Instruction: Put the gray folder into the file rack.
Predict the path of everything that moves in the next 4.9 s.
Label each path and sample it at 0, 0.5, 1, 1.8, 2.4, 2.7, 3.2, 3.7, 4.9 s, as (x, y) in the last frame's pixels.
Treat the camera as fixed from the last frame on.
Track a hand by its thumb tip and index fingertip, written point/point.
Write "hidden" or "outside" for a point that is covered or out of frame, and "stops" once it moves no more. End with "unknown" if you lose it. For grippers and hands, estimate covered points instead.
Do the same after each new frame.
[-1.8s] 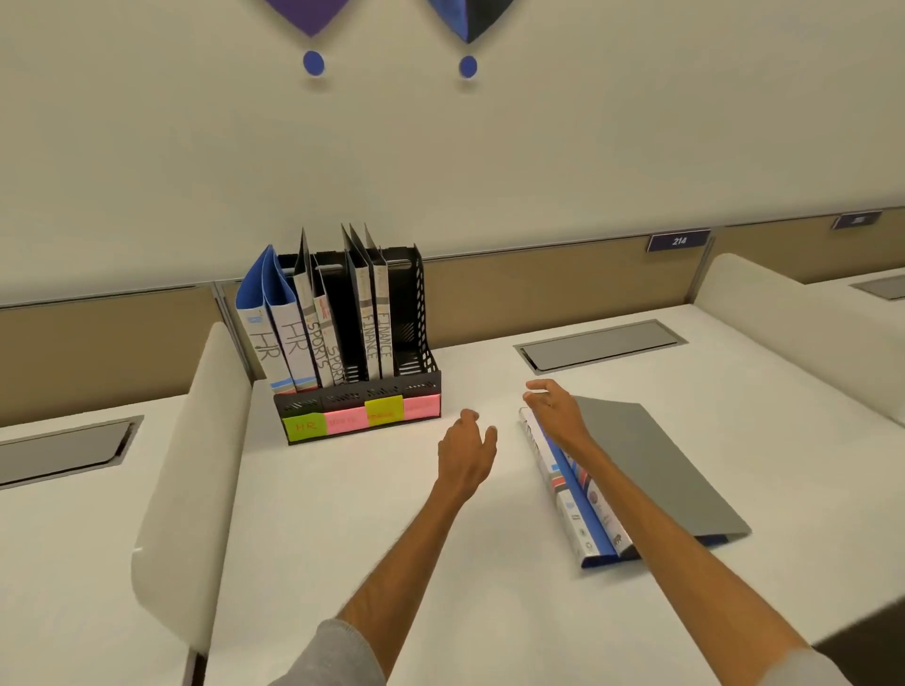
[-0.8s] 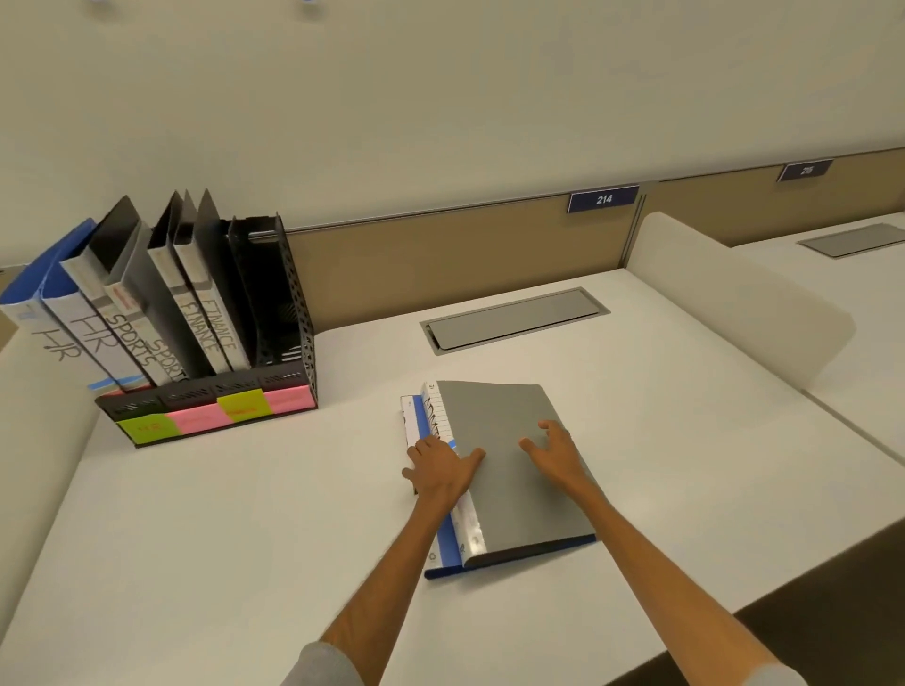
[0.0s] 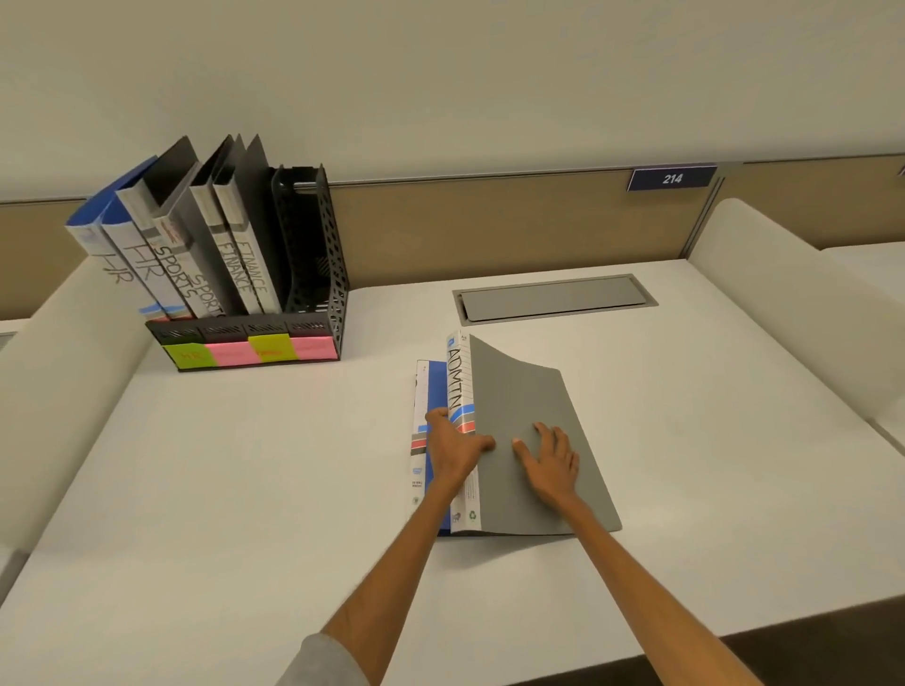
gray ADMIN folder: (520, 438) (481, 373) (339, 285) (164, 216) (184, 211) (208, 217) (233, 219) (247, 218) (267, 202)
left hand: (494, 440)/(452, 415) (477, 376)/(430, 339) (382, 314)/(337, 272) (269, 272)/(205, 236) (269, 264)/(218, 235) (285, 300)/(248, 261) (293, 304)/(266, 260) (295, 319)/(280, 290) (292, 304)/(285, 308)
right hand: (519, 442)/(538, 424) (489, 353)/(507, 342) (368, 165)/(385, 135) (155, 92)/(154, 99) (163, 113)/(166, 121) (183, 120)/(190, 127) (210, 134)/(212, 147) (218, 125)/(217, 135) (256, 140)/(252, 145)

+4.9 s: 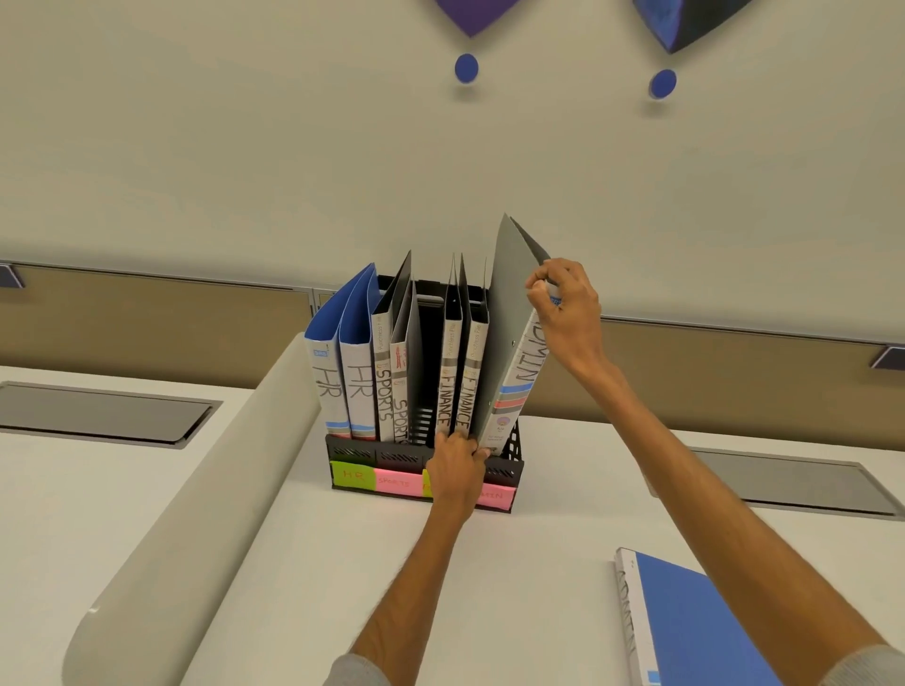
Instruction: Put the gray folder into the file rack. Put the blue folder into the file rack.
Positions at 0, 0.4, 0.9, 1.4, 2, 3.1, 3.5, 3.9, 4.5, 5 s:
gray ADMIN folder: (515, 347) (514, 353) (508, 361) (502, 365) (498, 376) (498, 387) stops
blue ADMIN folder: (686, 629) (686, 629) (686, 629) (686, 629) (686, 629) (686, 629) (686, 629) (686, 629) (670, 666) (669, 661)
left hand: (488, 448)/(475, 448) (517, 450)/(477, 445) (504, 448)/(479, 446) (505, 449)/(470, 432) (506, 454)/(469, 429) (511, 479)/(476, 439) (526, 523)/(506, 488) (604, 612)/(574, 579) outside/(626, 669) outside
right hand: (536, 287)/(529, 291) (540, 303)/(527, 306) (509, 290)/(492, 288) (482, 284)/(478, 292) (473, 297)/(466, 299) (494, 338)/(521, 307) (557, 415)/(549, 413) (670, 551)/(644, 568) outside outside

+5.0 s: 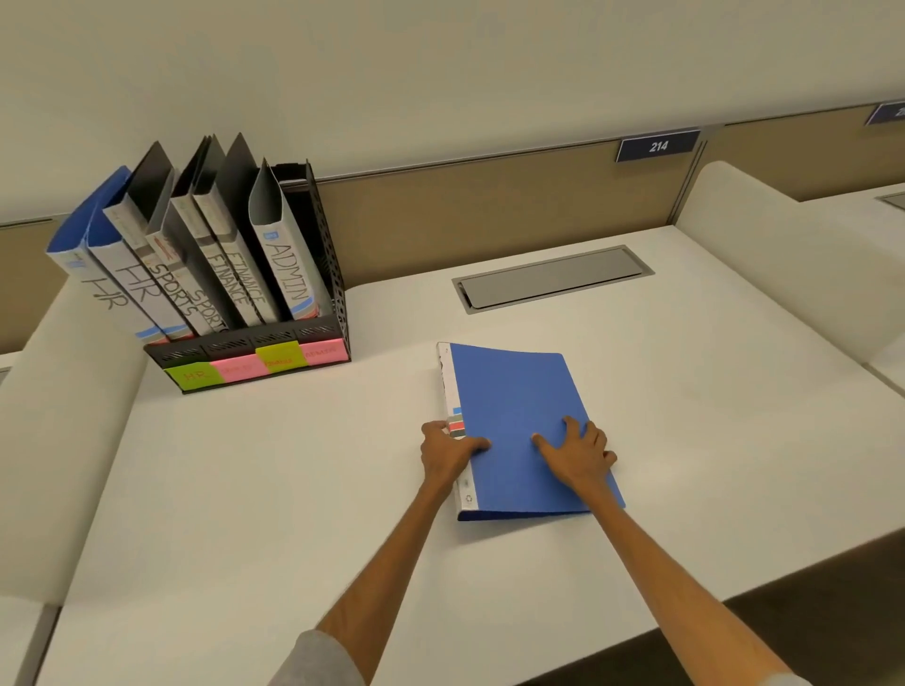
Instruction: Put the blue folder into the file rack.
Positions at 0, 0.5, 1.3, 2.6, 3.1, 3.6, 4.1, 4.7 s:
blue ADMIN folder: (523, 431) (495, 387) (374, 254) (350, 258) (347, 256) stops
left hand: (488, 442)/(449, 429) (467, 403)/(438, 389) (362, 298)/(318, 280) (323, 304)/(296, 291) (322, 302)/(286, 291) (331, 309)/(289, 301) (323, 304)/(284, 302) (340, 298)/(282, 301)
right hand: (537, 436)/(568, 419) (512, 400)/(531, 386) (337, 180)/(341, 158) (235, 139)/(230, 127) (230, 127)/(236, 128) (228, 134)/(236, 133) (241, 135)/(246, 129) (217, 142)/(226, 134)

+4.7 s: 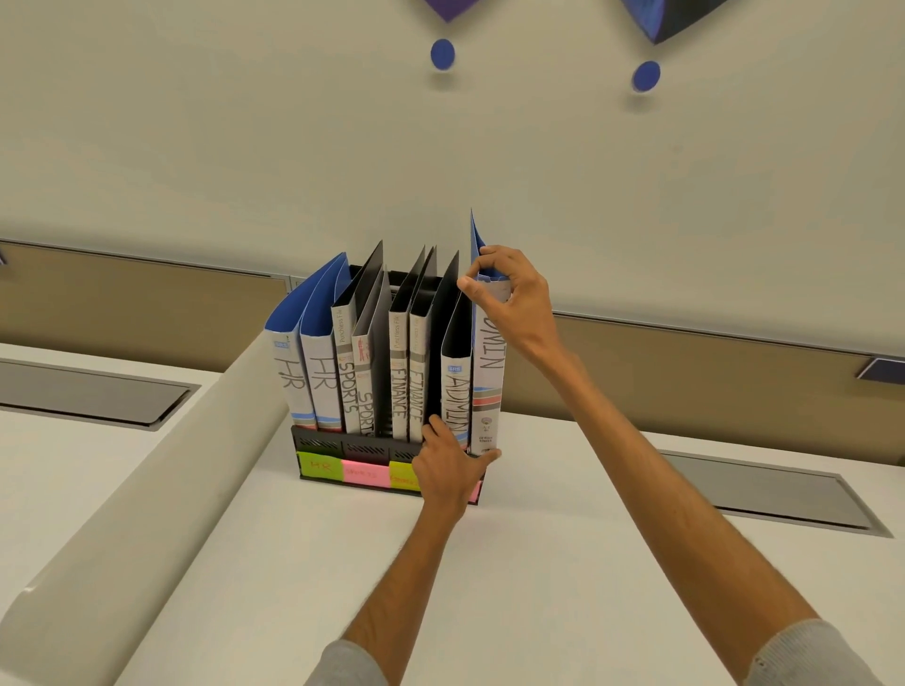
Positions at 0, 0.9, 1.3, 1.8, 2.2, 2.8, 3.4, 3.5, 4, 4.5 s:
blue ADMIN folder: (489, 361) (495, 351) (504, 348) (499, 344) (499, 350) (495, 357) (492, 369) (492, 368) (490, 365) (486, 379)
left hand: (501, 448)/(437, 427) (489, 444)/(439, 426) (495, 441)/(429, 415) (492, 437)/(431, 413) (473, 442)/(434, 419) (479, 468)/(438, 422) (476, 464)/(438, 419) (479, 461)/(439, 419) (491, 450)/(444, 422) (483, 466)/(441, 422)
right hand: (464, 279)/(472, 271) (490, 281)/(494, 275) (513, 288)/(516, 282) (508, 298)/(509, 282) (496, 307)/(504, 287) (474, 284)/(472, 277) (473, 290)/(468, 286) (473, 290)/(468, 287) (487, 281)/(486, 273) (502, 316)/(500, 301)

